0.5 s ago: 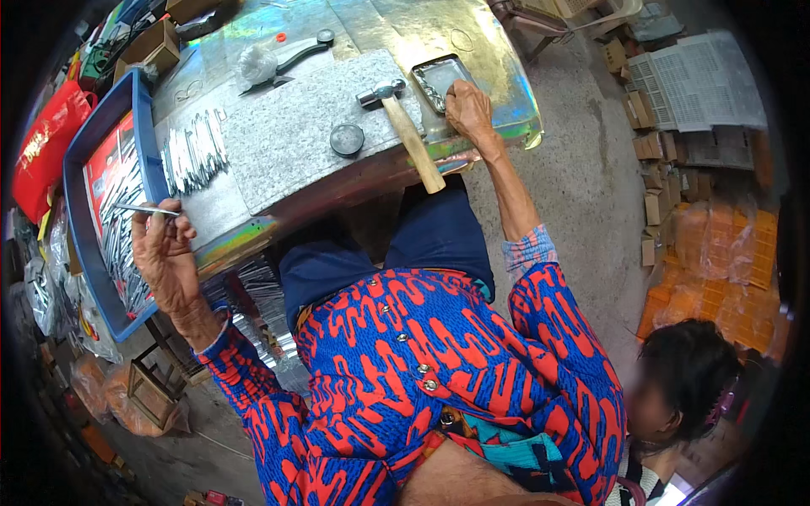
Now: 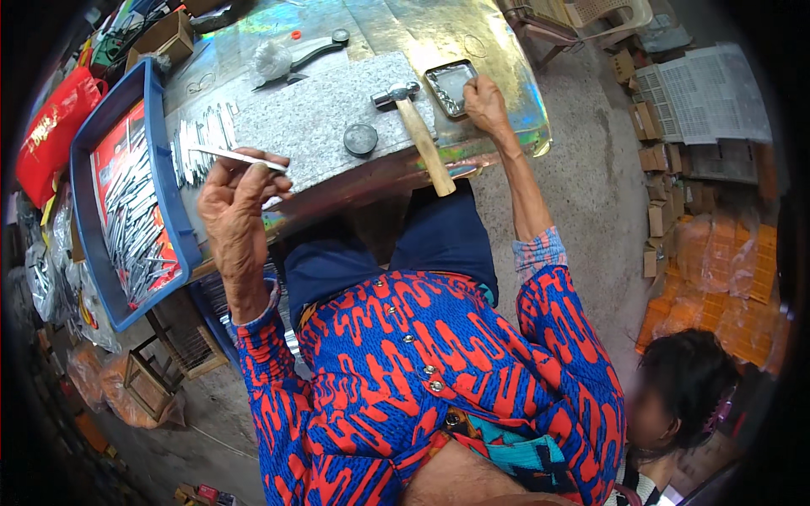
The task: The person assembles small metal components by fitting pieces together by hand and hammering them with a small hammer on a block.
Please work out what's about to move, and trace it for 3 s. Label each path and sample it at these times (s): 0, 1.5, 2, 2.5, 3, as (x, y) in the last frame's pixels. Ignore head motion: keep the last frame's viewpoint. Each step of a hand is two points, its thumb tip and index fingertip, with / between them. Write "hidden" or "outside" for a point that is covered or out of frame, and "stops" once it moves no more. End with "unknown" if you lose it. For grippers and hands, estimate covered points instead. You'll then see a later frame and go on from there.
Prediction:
thin silver metal strip: (239, 157) (316, 131) (319, 121) (325, 112) (355, 114)
left hand: (257, 166)/(258, 154) (333, 132)/(336, 127) (336, 122)/(337, 119) (340, 121)/(341, 118) (350, 128)/(352, 124)
right hand: (465, 88)/(470, 90) (372, 140)/(367, 126) (370, 138)/(366, 122) (401, 133)/(402, 117) (389, 124)/(383, 110)

